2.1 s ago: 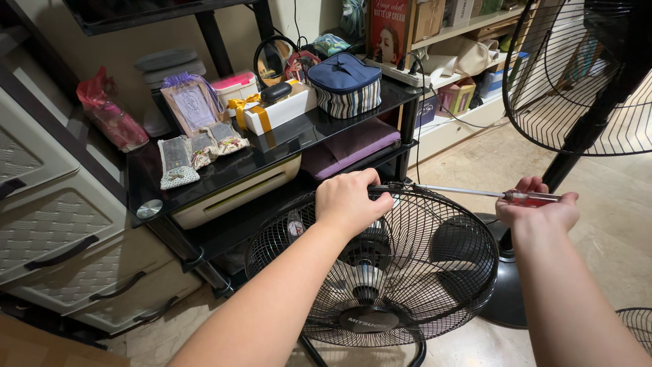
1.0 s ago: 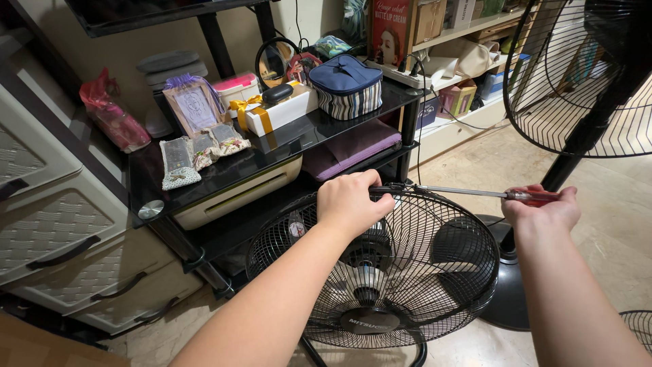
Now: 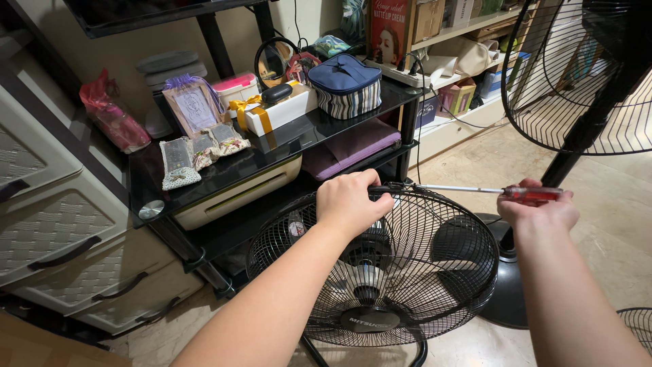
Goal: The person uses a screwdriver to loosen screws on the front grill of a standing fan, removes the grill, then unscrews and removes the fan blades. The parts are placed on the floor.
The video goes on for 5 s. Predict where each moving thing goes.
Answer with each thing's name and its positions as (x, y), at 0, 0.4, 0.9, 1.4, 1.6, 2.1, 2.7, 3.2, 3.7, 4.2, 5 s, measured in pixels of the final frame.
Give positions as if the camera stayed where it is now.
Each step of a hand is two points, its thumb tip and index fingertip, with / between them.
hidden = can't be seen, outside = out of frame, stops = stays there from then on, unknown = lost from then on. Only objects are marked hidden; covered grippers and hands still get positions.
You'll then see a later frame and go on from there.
right hand: (571, 201)/(546, 188) (582, 196)/(556, 188) (568, 205)/(551, 190) (582, 190)/(546, 185) (577, 196)/(546, 189) (579, 185)/(550, 181) (569, 200)/(545, 183) (578, 199)/(549, 189) (569, 201)/(549, 185) (555, 199)/(548, 187) (565, 199)/(546, 186)

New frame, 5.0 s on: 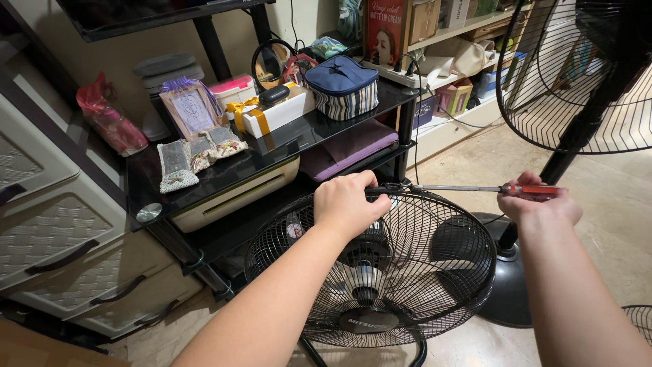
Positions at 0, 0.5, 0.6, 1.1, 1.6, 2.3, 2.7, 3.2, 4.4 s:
right hand: (563, 197)/(544, 184) (552, 189)/(547, 174) (557, 191)/(548, 175) (571, 193)/(548, 182) (573, 201)/(555, 182) (574, 196)/(553, 188) (577, 195)/(556, 182) (576, 194)/(553, 182) (577, 200)/(550, 184)

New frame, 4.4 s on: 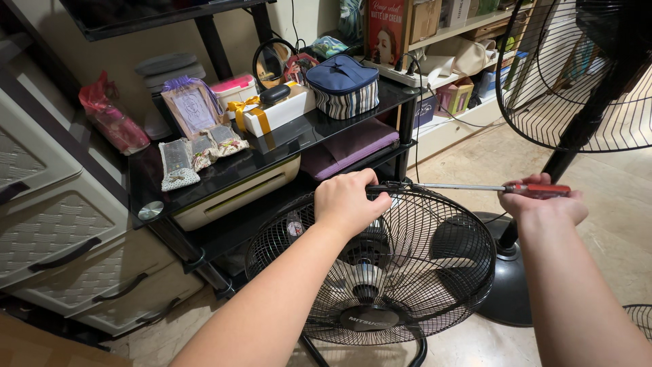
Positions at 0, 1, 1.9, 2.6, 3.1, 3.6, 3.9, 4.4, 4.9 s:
right hand: (579, 200)/(552, 184) (586, 193)/(551, 186) (582, 203)/(552, 188) (588, 201)/(557, 183) (572, 205)/(558, 189) (574, 209)/(558, 192) (575, 209)/(559, 192) (574, 211)/(556, 198) (580, 202)/(553, 192)

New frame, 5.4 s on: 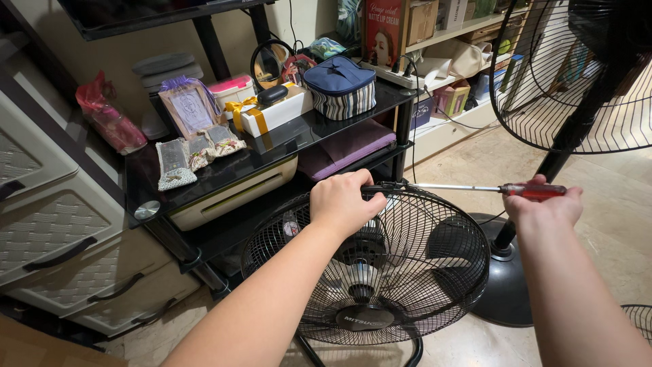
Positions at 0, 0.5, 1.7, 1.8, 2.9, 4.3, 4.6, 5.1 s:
right hand: (583, 196)/(555, 189) (577, 187)/(554, 183) (568, 194)/(545, 190) (567, 195)/(542, 191) (569, 183)/(557, 181) (562, 198)/(551, 192) (560, 198)/(549, 192) (582, 198)/(559, 186)

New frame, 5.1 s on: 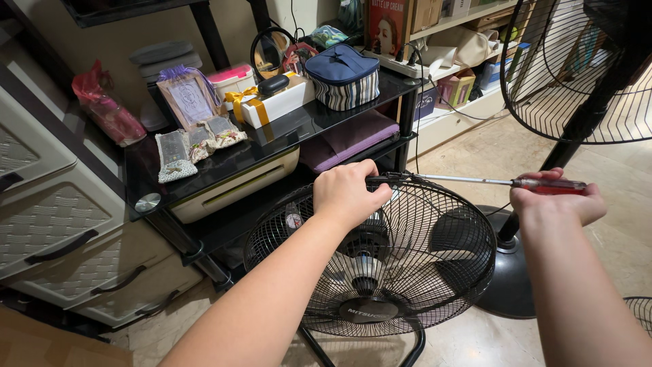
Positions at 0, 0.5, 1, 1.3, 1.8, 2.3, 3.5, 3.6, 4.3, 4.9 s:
right hand: (590, 188)/(566, 176) (579, 193)/(562, 185) (581, 196)/(561, 185) (599, 184)/(561, 181) (591, 199)/(558, 187) (583, 190)/(553, 178) (576, 193)/(564, 185) (592, 200)/(568, 186) (585, 190)/(556, 173) (564, 200)/(549, 183)

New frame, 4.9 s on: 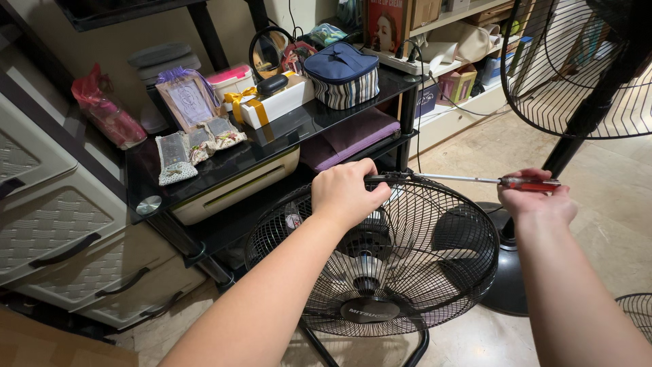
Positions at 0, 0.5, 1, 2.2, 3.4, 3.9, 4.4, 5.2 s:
red-handled screwdriver: (490, 180) (488, 182) (509, 176) (476, 197) (480, 258) (544, 277) (545, 303) (495, 339)
black wire-grille floor fan: (372, 257) (371, 256) (370, 256) (366, 255) (364, 248) (360, 252) (358, 258) (352, 238)
left hand: (385, 187)/(372, 178) (385, 187)/(372, 177) (385, 188)/(371, 177) (386, 181)/(367, 149) (405, 257)/(396, 222) (391, 271)/(393, 242) (382, 287)/(389, 257) (377, 292)/(392, 263)
right hand: (564, 196)/(549, 179) (578, 175)/(546, 179) (593, 196)/(565, 176) (435, 144)/(436, 154) (482, 216)/(488, 206) (643, 284)/(635, 285) (596, 348)/(583, 346) outside/(511, 364)

